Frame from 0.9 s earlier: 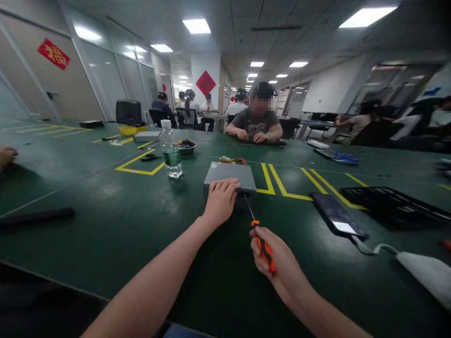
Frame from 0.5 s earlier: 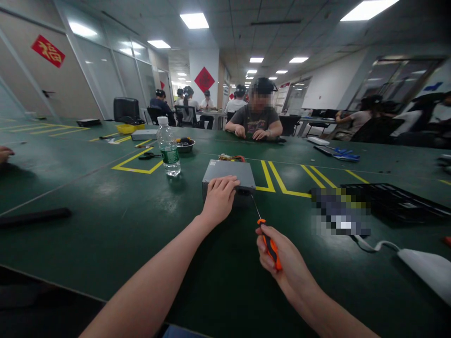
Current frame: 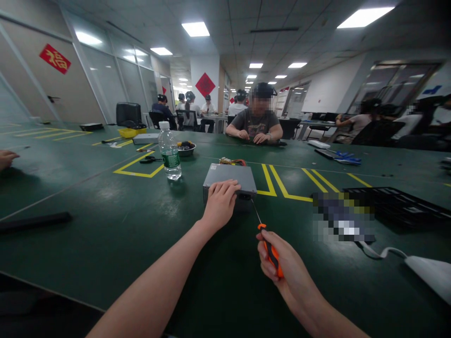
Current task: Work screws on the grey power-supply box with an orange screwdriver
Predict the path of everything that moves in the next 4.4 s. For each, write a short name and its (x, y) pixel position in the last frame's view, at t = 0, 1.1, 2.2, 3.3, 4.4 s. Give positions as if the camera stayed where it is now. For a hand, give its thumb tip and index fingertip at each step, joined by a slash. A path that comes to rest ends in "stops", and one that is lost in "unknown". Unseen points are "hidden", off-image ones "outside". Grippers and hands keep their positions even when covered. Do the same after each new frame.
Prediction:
orange and black screwdriver: (266, 238) (268, 233) (261, 232) (257, 234) (266, 235)
right hand: (261, 228)/(259, 238) (268, 244)/(265, 230) (268, 263)/(252, 240) (259, 267)/(250, 247) (262, 248)/(260, 248)

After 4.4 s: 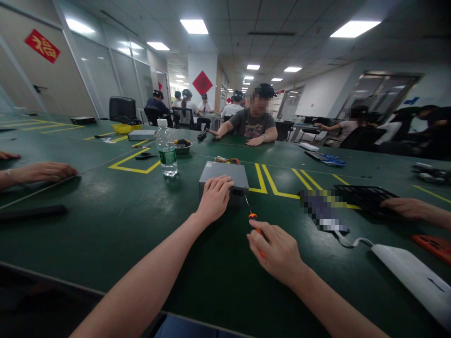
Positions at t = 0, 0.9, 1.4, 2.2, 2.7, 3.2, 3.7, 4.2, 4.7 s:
orange and black screwdriver: (255, 225) (252, 222) (252, 222) (254, 219) (248, 222) (245, 225) (242, 224) (244, 226) (246, 224)
left hand: (228, 191)/(235, 185) (223, 198)/(233, 185) stops
right hand: (251, 237)/(249, 237) (254, 237)/(242, 228) (250, 247)/(245, 236) (255, 239)/(247, 234) (243, 244)/(242, 236) (239, 248)/(242, 237) (235, 252)/(235, 234) (237, 248)/(236, 240) (240, 245)/(239, 239)

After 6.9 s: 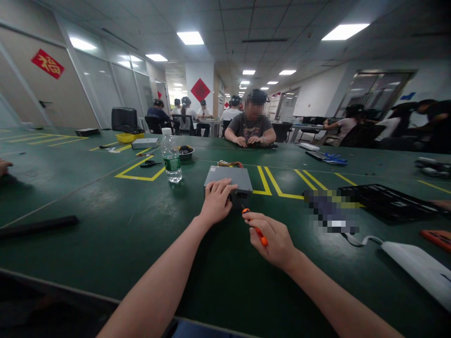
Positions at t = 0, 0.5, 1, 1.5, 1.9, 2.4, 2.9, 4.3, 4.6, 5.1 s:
orange and black screwdriver: (250, 220) (246, 222) (240, 223) (234, 222) (232, 222) (238, 222) (236, 221) (240, 221) stops
right hand: (252, 231)/(247, 228) (241, 241)/(240, 230) (234, 248)/(236, 236) (230, 254)/(228, 240) (230, 253)/(222, 236) (236, 252)/(229, 234) (231, 251)/(225, 233) (239, 254)/(231, 237) (236, 249)/(235, 235) (236, 250)/(232, 235)

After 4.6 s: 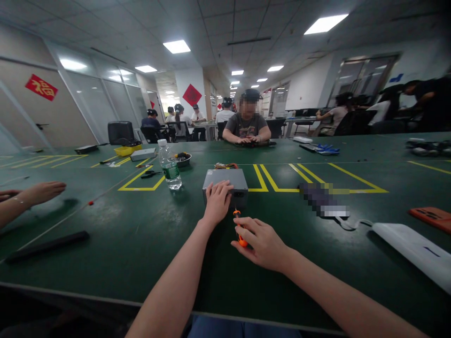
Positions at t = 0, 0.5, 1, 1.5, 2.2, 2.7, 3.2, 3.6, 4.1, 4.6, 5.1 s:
orange and black screwdriver: (238, 220) (238, 218) (235, 220) (237, 219) (232, 220) (231, 221) (233, 220) (237, 219) (255, 214) (254, 213) (253, 216)
right hand: (235, 243)/(234, 231) (235, 245)/(231, 232) (233, 246)/(232, 233) (234, 244)/(235, 232) (233, 249)/(226, 232) (233, 249)/(224, 231) (230, 247)/(232, 234) (238, 247)/(233, 229) (259, 230)/(252, 221) (260, 230)/(252, 220) (255, 233)/(250, 226)

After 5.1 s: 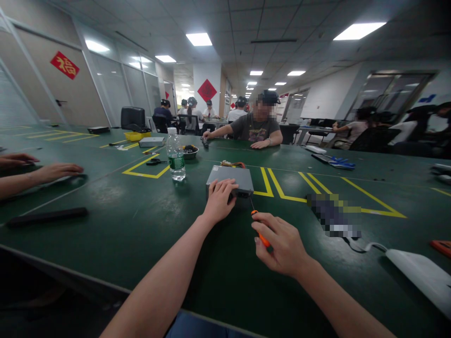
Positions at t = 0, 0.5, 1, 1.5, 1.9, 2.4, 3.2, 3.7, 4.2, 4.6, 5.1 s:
right hand: (258, 238)/(253, 230) (256, 229)/(253, 227) (263, 227)/(261, 225) (257, 232)/(247, 229) (252, 237)/(248, 230) (253, 239)/(253, 233) (246, 253)/(241, 236) (249, 249)/(242, 238) (248, 251)/(248, 239) (250, 240)/(249, 234) (253, 239)/(249, 230)

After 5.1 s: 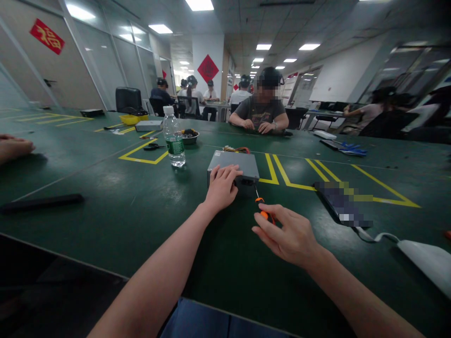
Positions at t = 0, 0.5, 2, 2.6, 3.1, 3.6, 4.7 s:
orange and black screwdriver: (261, 206) (262, 212) (240, 207) (248, 203) (240, 208) (247, 205) (245, 208)
right hand: (258, 229)/(254, 219) (255, 230)/(252, 220) (238, 236)/(233, 216) (251, 232)/(241, 216) (237, 239)/(232, 220) (245, 231)/(242, 216) (236, 227)/(239, 217)

